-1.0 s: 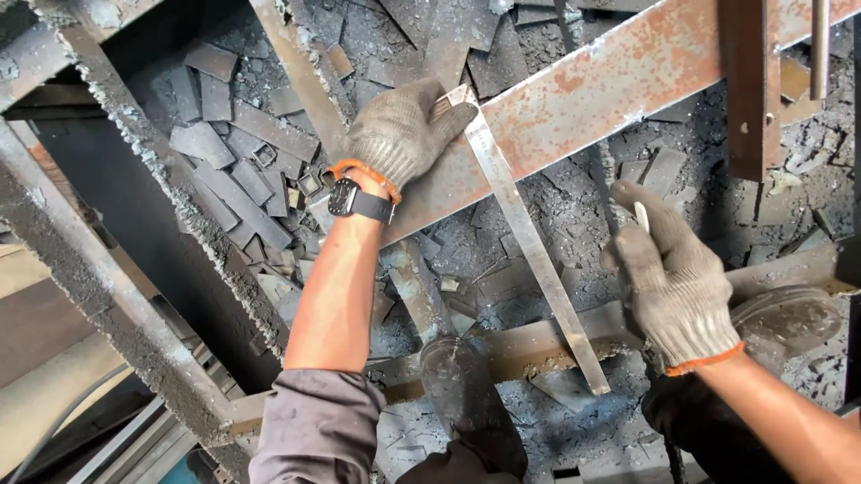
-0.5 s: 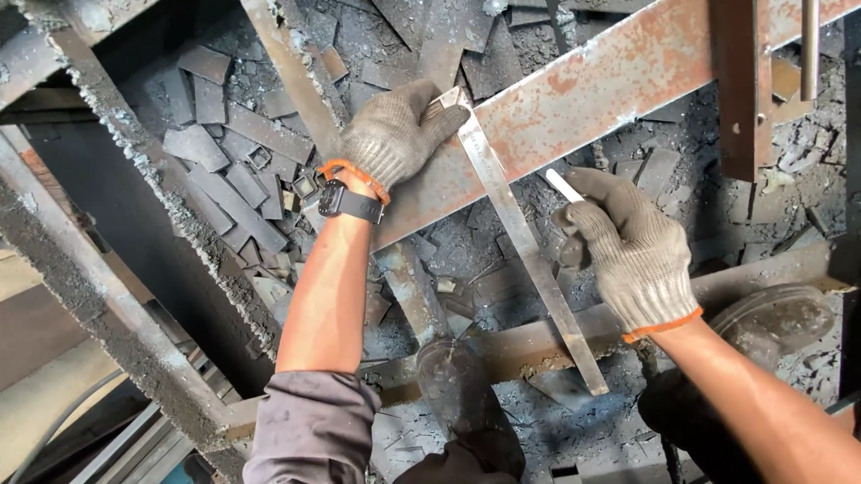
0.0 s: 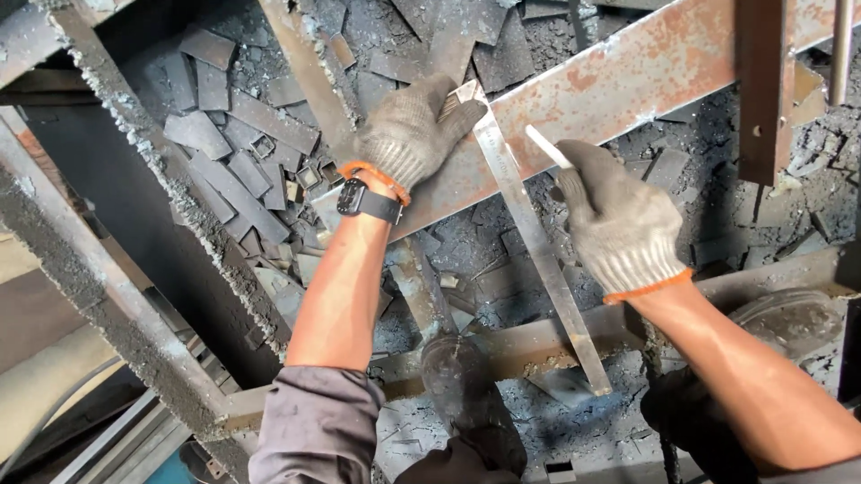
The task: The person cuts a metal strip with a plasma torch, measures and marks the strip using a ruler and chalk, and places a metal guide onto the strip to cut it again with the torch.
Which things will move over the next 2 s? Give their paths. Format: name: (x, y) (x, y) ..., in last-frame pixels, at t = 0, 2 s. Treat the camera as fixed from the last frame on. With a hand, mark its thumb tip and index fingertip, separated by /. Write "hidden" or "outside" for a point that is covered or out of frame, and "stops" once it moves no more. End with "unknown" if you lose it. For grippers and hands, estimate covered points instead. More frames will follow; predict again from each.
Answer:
steel L-shaped square ruler: (527, 226) outside
white chalk stick: (548, 148) outside
left hand: (484, 108)/(448, 104) outside
right hand: (565, 172)/(566, 142) outside

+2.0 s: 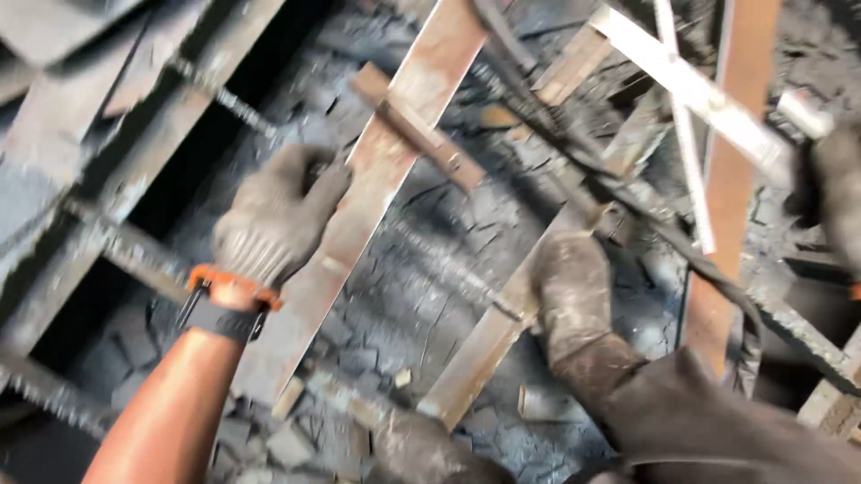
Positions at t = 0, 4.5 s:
rusty angle-iron guide: (417, 129) (298, 291)
left hand: (342, 169)/(324, 158) (300, 332)/(237, 322)

